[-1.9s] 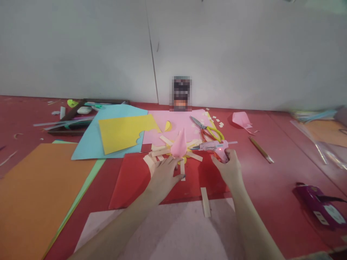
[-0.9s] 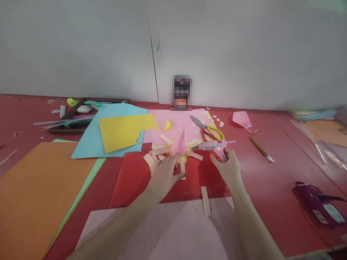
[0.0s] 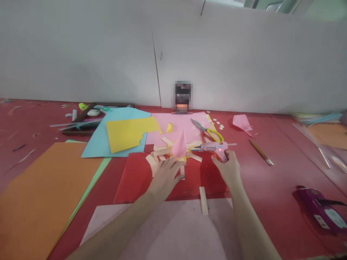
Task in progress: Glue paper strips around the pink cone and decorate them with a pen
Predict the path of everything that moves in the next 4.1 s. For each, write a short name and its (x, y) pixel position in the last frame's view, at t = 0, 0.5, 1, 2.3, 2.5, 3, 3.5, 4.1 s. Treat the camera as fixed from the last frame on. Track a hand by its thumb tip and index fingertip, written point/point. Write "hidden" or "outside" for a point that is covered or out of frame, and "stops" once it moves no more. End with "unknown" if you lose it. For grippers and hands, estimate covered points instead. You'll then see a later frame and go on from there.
pink hot glue gun: (218, 149) (227, 147) (231, 146) (226, 146) (223, 147) (206, 152) (204, 152) (201, 153)
pink paper cone with yellow base and strips: (180, 148) (181, 146) (182, 135) (180, 146) stops
left hand: (148, 177)/(151, 170) (150, 130)/(149, 127) (142, 119)/(142, 121) (135, 132)/(134, 126) (132, 148)/(134, 148) (145, 171)/(142, 166) (145, 174)/(145, 164) (146, 174)/(147, 176)
right hand: (179, 159)/(188, 155) (185, 156)/(192, 153) (186, 155)/(193, 153) (185, 156)/(192, 154) (182, 157)/(190, 155) (173, 164)/(179, 159) (172, 165)/(178, 160) (169, 166)/(176, 161)

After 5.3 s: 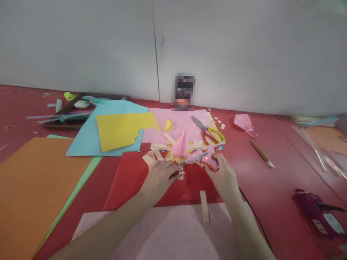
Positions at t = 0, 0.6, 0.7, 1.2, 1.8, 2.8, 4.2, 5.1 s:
pink hot glue gun: (205, 157) (224, 150) (223, 150) (220, 151) (217, 152) (216, 152) (199, 157) (198, 159)
left hand: (145, 175)/(147, 176) (145, 174)/(143, 174) (146, 174)/(145, 175) (144, 172)/(146, 172) (143, 170)/(146, 166) (146, 173)/(146, 166) (146, 175)/(148, 165) (145, 175)/(150, 166)
right hand: (173, 167)/(176, 162) (183, 161)/(192, 159) (182, 161)/(191, 159) (180, 162)/(189, 159) (178, 162)/(188, 160) (178, 163)/(186, 160) (166, 168)/(167, 168) (165, 169)/(168, 169)

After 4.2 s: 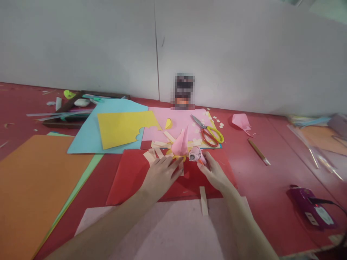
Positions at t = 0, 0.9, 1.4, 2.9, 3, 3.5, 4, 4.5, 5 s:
pink hot glue gun: (197, 155) (196, 156) (195, 156) (195, 156) (195, 156) (195, 156) (195, 155) (223, 144) (248, 142)
left hand: (146, 172)/(148, 163) (145, 172)/(150, 164) (146, 172)/(148, 163) (144, 172)/(146, 162) (144, 172)/(147, 164) (144, 172)/(147, 163) (143, 173)/(144, 161) (141, 144)/(141, 143) (156, 127)/(154, 129)
right hand: (165, 165)/(166, 165) (164, 166)/(167, 166) (164, 166)/(166, 165) (163, 166)/(166, 165) (163, 165)/(167, 165) (163, 165)/(166, 164) (162, 166)/(164, 164) (180, 154)/(180, 153) (201, 149)/(199, 152)

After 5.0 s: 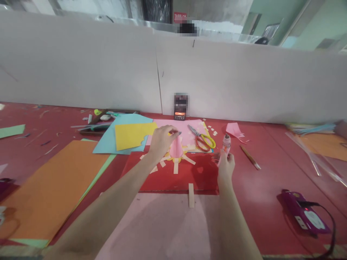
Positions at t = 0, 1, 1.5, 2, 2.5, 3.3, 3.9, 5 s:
pink hot glue gun: (226, 145) (225, 146) (205, 149) (187, 153) (186, 153) (187, 155) (188, 155) (183, 155)
left hand: (146, 134)/(145, 135) (141, 135)/(142, 133) (137, 168)/(138, 166) (138, 173)/(139, 165) (138, 172)/(140, 168) (140, 172)/(141, 167) (140, 172)/(141, 164) (139, 172)/(138, 175)
right hand: (188, 152)/(188, 156) (187, 152)/(188, 156) (171, 158)/(178, 158) (162, 166)/(168, 161) (162, 167)/(167, 162) (163, 166)/(168, 163) (163, 167)/(168, 163) (160, 166)/(165, 164)

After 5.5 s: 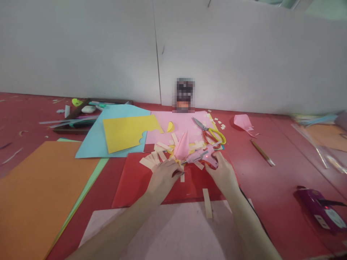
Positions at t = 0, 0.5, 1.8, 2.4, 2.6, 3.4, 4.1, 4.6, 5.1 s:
pink hot glue gun: (206, 156) (204, 157) (222, 149) (223, 149) (223, 152) stops
left hand: (146, 175)/(147, 177) (145, 174)/(147, 180) (149, 177)/(148, 172) (149, 177)/(150, 167) (145, 175)/(147, 165) (144, 177)/(143, 164) stops
right hand: (172, 165)/(176, 162) (173, 165)/(175, 164) (182, 160)/(191, 157) (184, 160)/(191, 157) (189, 158)/(196, 157) (154, 171)/(148, 164) (154, 174)/(147, 165) (154, 175)/(147, 168) (154, 176)/(147, 172)

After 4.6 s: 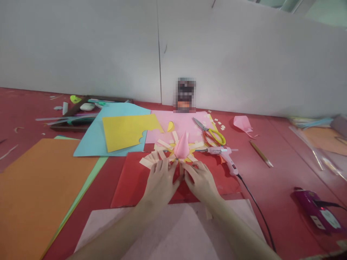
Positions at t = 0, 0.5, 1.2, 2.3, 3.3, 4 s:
pink hot glue gun: (223, 153) (223, 153) (223, 153) (223, 153) (240, 149) (233, 146)
left hand: (145, 176)/(144, 164) (145, 175)/(143, 163) (145, 176)/(144, 165) (145, 176)/(143, 162) (152, 124)/(151, 124) (138, 145)/(134, 132)
right hand: (154, 175)/(147, 168) (154, 176)/(147, 172) (155, 175)/(148, 168) (169, 167)/(163, 161) (200, 152)/(199, 155) (196, 151)/(193, 155)

